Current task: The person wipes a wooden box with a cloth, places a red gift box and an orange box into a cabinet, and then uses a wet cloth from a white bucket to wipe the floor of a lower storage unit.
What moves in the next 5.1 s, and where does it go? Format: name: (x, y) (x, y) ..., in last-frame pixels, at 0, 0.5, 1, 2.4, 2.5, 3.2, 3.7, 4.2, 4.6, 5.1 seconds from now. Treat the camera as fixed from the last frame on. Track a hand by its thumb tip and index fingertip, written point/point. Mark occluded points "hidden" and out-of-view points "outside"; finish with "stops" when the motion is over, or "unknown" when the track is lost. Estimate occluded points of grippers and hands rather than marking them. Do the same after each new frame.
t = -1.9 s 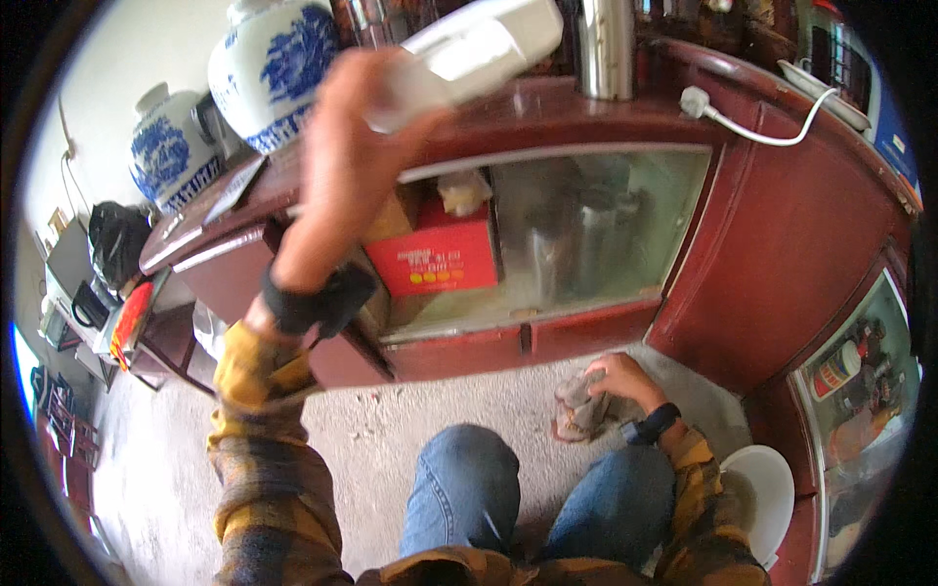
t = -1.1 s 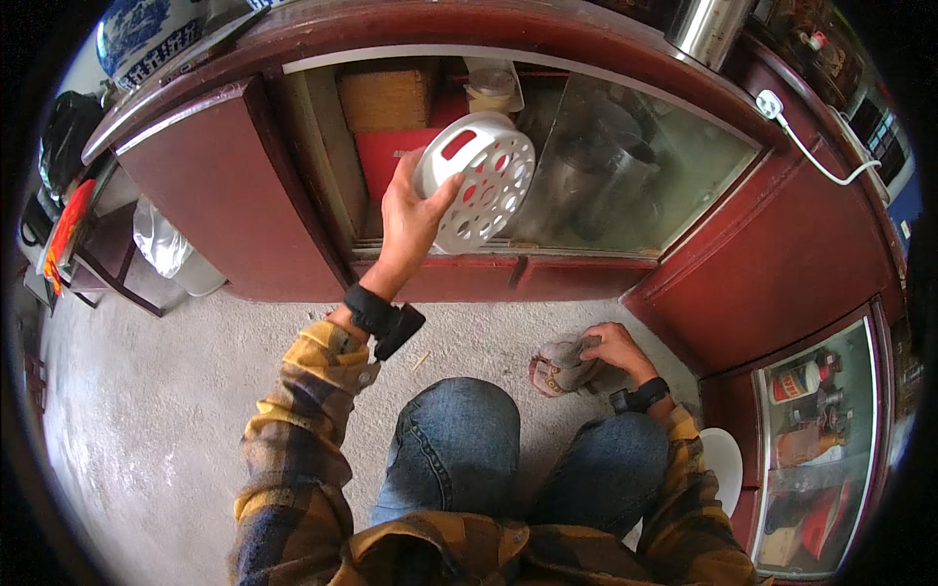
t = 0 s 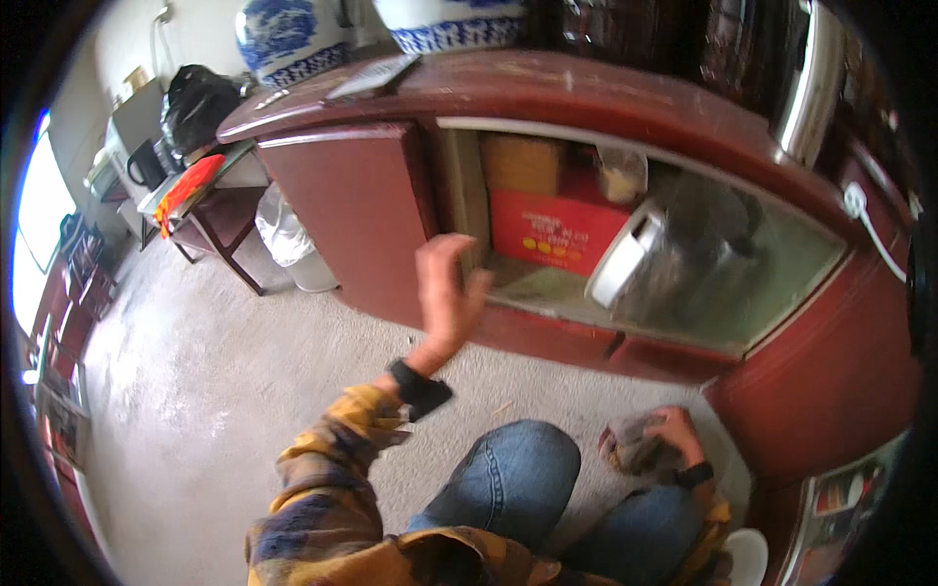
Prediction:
white perforated steamer tray: (627, 256) (627, 256) (627, 256) (615, 232) (623, 233) (612, 240) stops
brown cloth: (639, 444) (625, 439) (625, 432) (603, 465) (604, 468) (584, 456) stops
sliding glass cabinet door: (725, 267) (725, 267) (725, 267) (725, 267) (725, 267) (703, 263) (689, 263) (597, 234) (551, 227) (523, 241)
left hand: (465, 270)/(452, 238) (254, 183)/(265, 186) (239, 189)/(254, 191) (588, 246)/(608, 231) (592, 248)/(614, 232) (627, 267)/(617, 255) (606, 268)/(595, 257) (496, 259)/(486, 246) (486, 287)/(503, 264) (458, 298)/(469, 275)
right hand: (637, 432)/(642, 418) (645, 431)/(648, 416) (649, 425)/(652, 411) (608, 455)/(614, 440) (604, 454)/(611, 439) (748, 325)/(780, 308) (718, 309)/(766, 295) (675, 317)/(720, 288) (633, 302)/(682, 278) (610, 342)/(657, 312)

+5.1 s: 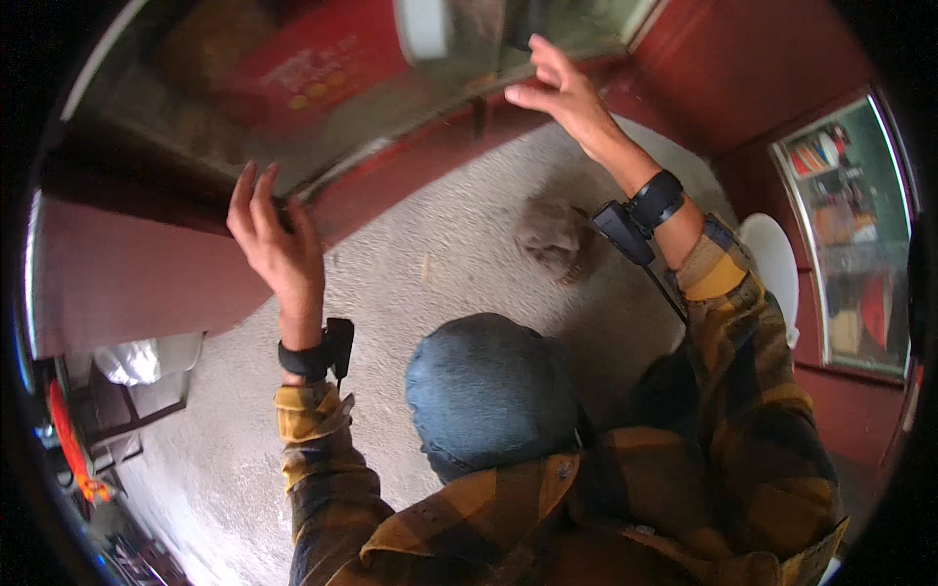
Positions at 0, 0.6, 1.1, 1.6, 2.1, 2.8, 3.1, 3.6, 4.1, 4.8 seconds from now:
brown cloth: (554, 237) (575, 193) (550, 201) (550, 184) (586, 153) outside outside (332, 137) (602, 110) (506, 115)
sliding glass cabinet door: (315, 73) (330, 29) stops
left hand: (297, 201)/(284, 166) (564, 250)/(534, 184) (522, 119)/(550, 129) (508, 75)/(564, 86) (467, 110)/(452, 97) (414, 108)/(428, 70) (317, 181)/(301, 147) (326, 250)/(323, 231) (424, 210)/(431, 195) (448, 197)/(453, 181)
right hand: (509, 107)/(539, 47) (572, 153)/(572, 160) (581, 153)/(572, 129) (617, 91)/(571, 97) (633, 104)/(598, 86) outside unknown

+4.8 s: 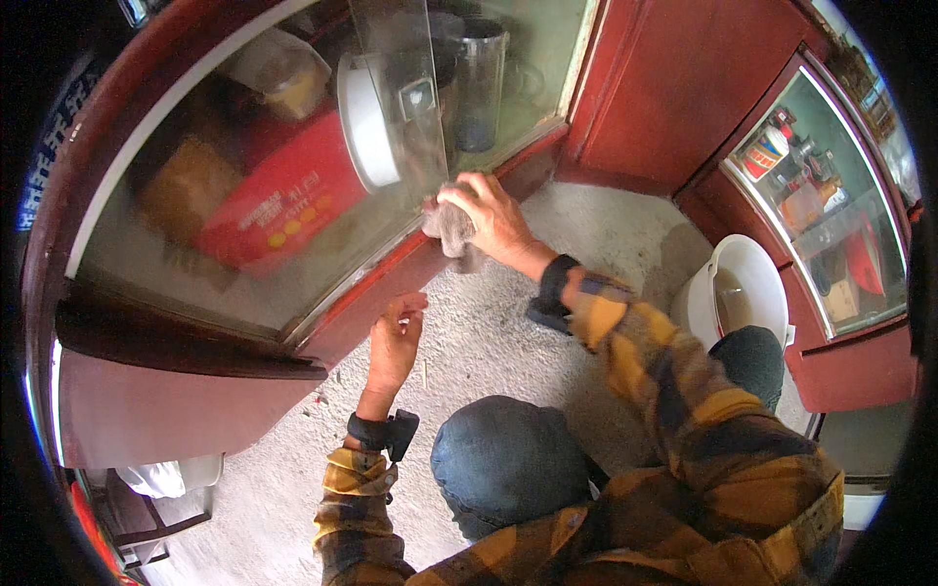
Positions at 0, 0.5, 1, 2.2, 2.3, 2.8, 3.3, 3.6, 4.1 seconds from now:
brown cloth: (454, 224) (801, 251) (736, 328) stops
white bucket with red trim: (736, 297) (736, 297) (751, 306) (733, 324) (735, 325) (724, 324) (731, 327) (736, 336) (723, 335)
red wooden cabinet door: (677, 91) (677, 91) (677, 91) (706, 61) (693, 87) (653, 69) (597, 55) (577, 47) (596, 32)
left hand: (420, 315)/(420, 299) (592, 289)/(591, 272) (724, 270)/(683, 243) (721, 164)/(727, 149) (718, 192)/(723, 175) (694, 240)/(704, 214) (649, 230)/(663, 208) (641, 221)/(654, 205) (663, 225)/(671, 203)
right hand: (449, 222)/(448, 190) (806, 247)/(792, 196) (771, 333)/(786, 296) (764, 367)/(767, 351) (767, 367)/(770, 351) (764, 360)/(767, 353) (774, 361)/(775, 357) (776, 363)/(778, 360) (765, 363)/(767, 362)

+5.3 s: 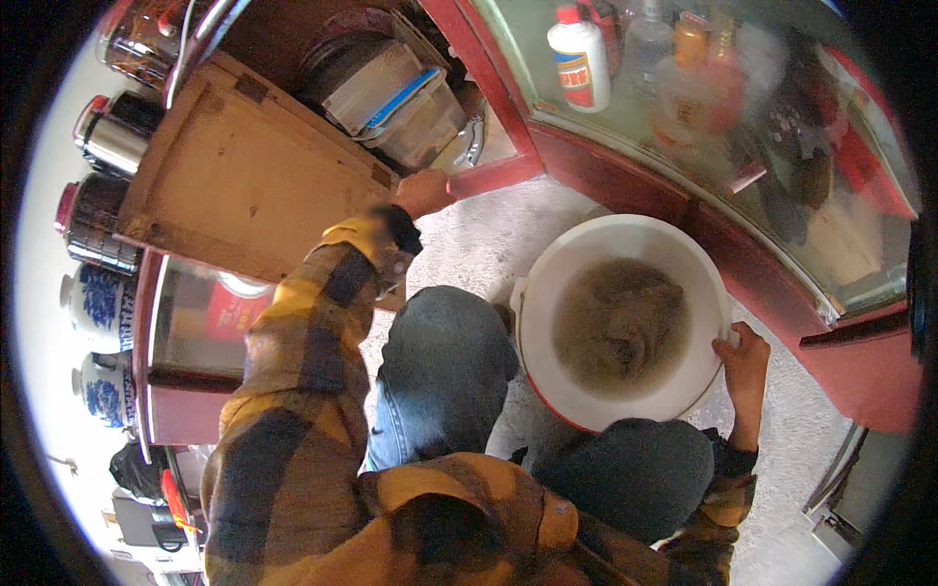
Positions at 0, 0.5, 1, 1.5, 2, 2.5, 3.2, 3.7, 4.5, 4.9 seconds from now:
brown cloth: (638, 330) (638, 330) (638, 330) (638, 330) (638, 330) (638, 330) (618, 319) (632, 325) (631, 316) (647, 326)
white bucket with red trim: (623, 322) (644, 340) (612, 318) stops
metal pruning shears: (471, 142) (474, 127) (492, 106) (515, 83) (524, 90) hidden hidden hidden hidden hidden
left hand: (450, 196)/(438, 190) (487, 158)/(468, 144) (511, 127)/(487, 115) (530, 93)/(518, 88) (525, 102)/(522, 101) (540, 183)/(543, 176) (588, 230)/(619, 213) (641, 242)/(656, 227) (607, 367)/(624, 349) (611, 298)/(634, 326)
right hand: (721, 345)/(729, 330) (739, 375)/(751, 354) (745, 322)/(748, 287) (691, 328)/(701, 294) (731, 301)/(743, 266) (653, 313)/(661, 260) (637, 320)/(642, 291) (641, 354)/(659, 316) (626, 291)/(633, 285) (663, 313)/(677, 295)

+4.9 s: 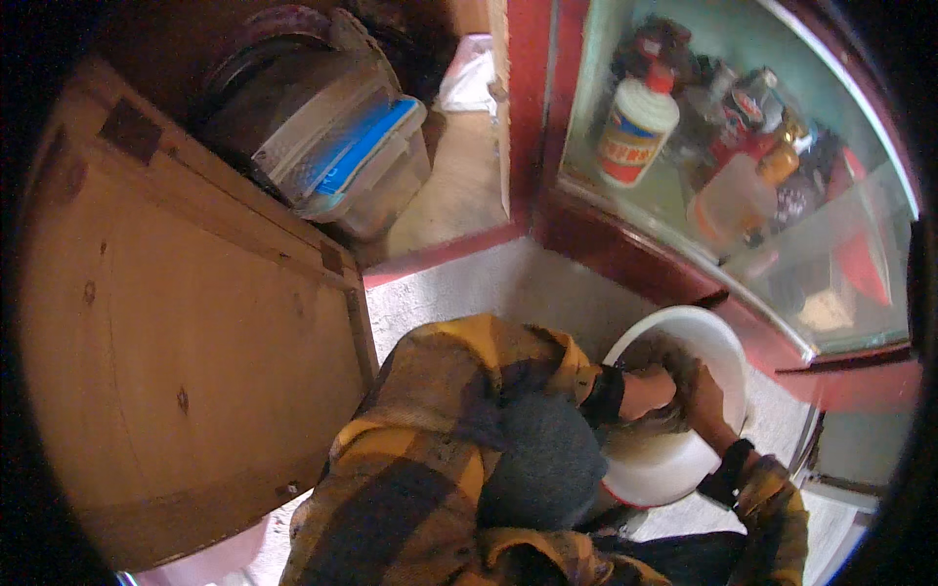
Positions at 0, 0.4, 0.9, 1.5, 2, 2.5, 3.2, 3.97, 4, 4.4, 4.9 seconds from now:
brown cloth: (667, 388) (647, 403) (679, 390) (643, 389) (701, 394) (701, 354) (705, 385) (679, 416) (683, 410) (721, 379) (749, 362)
left hand: (635, 370)/(651, 389) (666, 352)/(643, 345) (685, 344)/(692, 356) (685, 346)/(672, 329) (656, 404)/(683, 359) (672, 318)/(696, 363) (696, 354)/(714, 367) (696, 387)/(690, 391) (697, 382)/(692, 387) (718, 358)/(735, 360) (722, 328)/(739, 366)
right hand: (681, 375)/(686, 356) (645, 410)/(642, 381) (691, 369)/(684, 354) (645, 405)/(647, 374) (734, 402)/(715, 366) (720, 344)/(715, 325) (741, 352)/(707, 322) (688, 353)/(684, 343) (690, 350)/(685, 339) (764, 374)/(743, 308) (738, 351)/(765, 306)

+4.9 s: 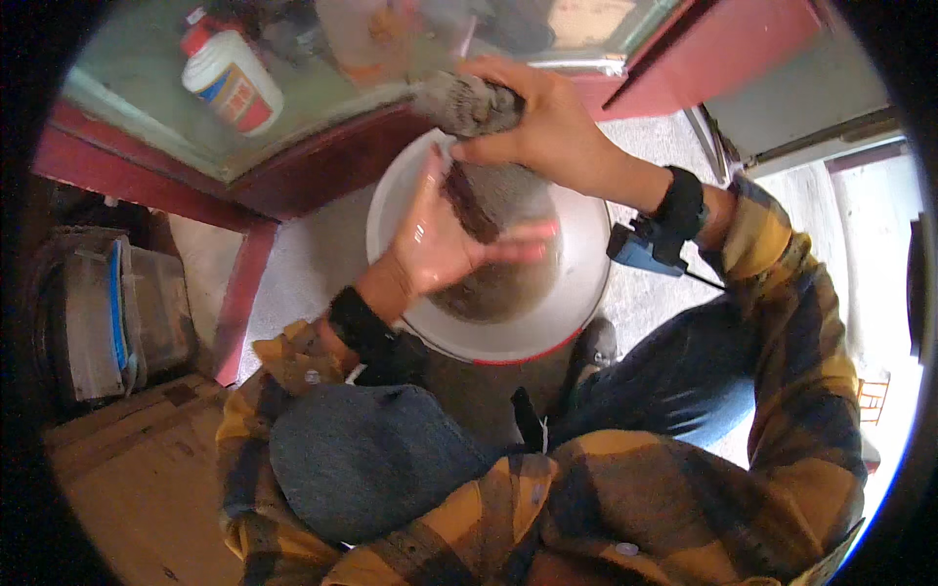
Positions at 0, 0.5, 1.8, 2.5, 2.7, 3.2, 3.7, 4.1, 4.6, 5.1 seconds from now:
brown cloth: (481, 146) (474, 141) (481, 149) (534, 223) (494, 209) (336, 165) (245, 277) (199, 261) (208, 254) (212, 222)
left hand: (441, 142)/(515, 152) (503, 165)/(443, 105) (476, 113)/(467, 85) (598, 291)/(600, 278) (588, 279)/(597, 267) (355, 249)/(286, 122) (252, 288)/(241, 266) (220, 259)/(180, 261) (229, 251)/(196, 263) (233, 221)/(204, 221)
right hand: (457, 150)/(449, 81) (484, 95)/(472, 91) (496, 95)/(458, 114) (543, 185)/(524, 199) (527, 179)/(510, 193) (339, 129)/(328, 72) (256, 292)/(216, 228) (325, 283)/(282, 270) (367, 279)/(315, 273) (372, 292)/(325, 284)

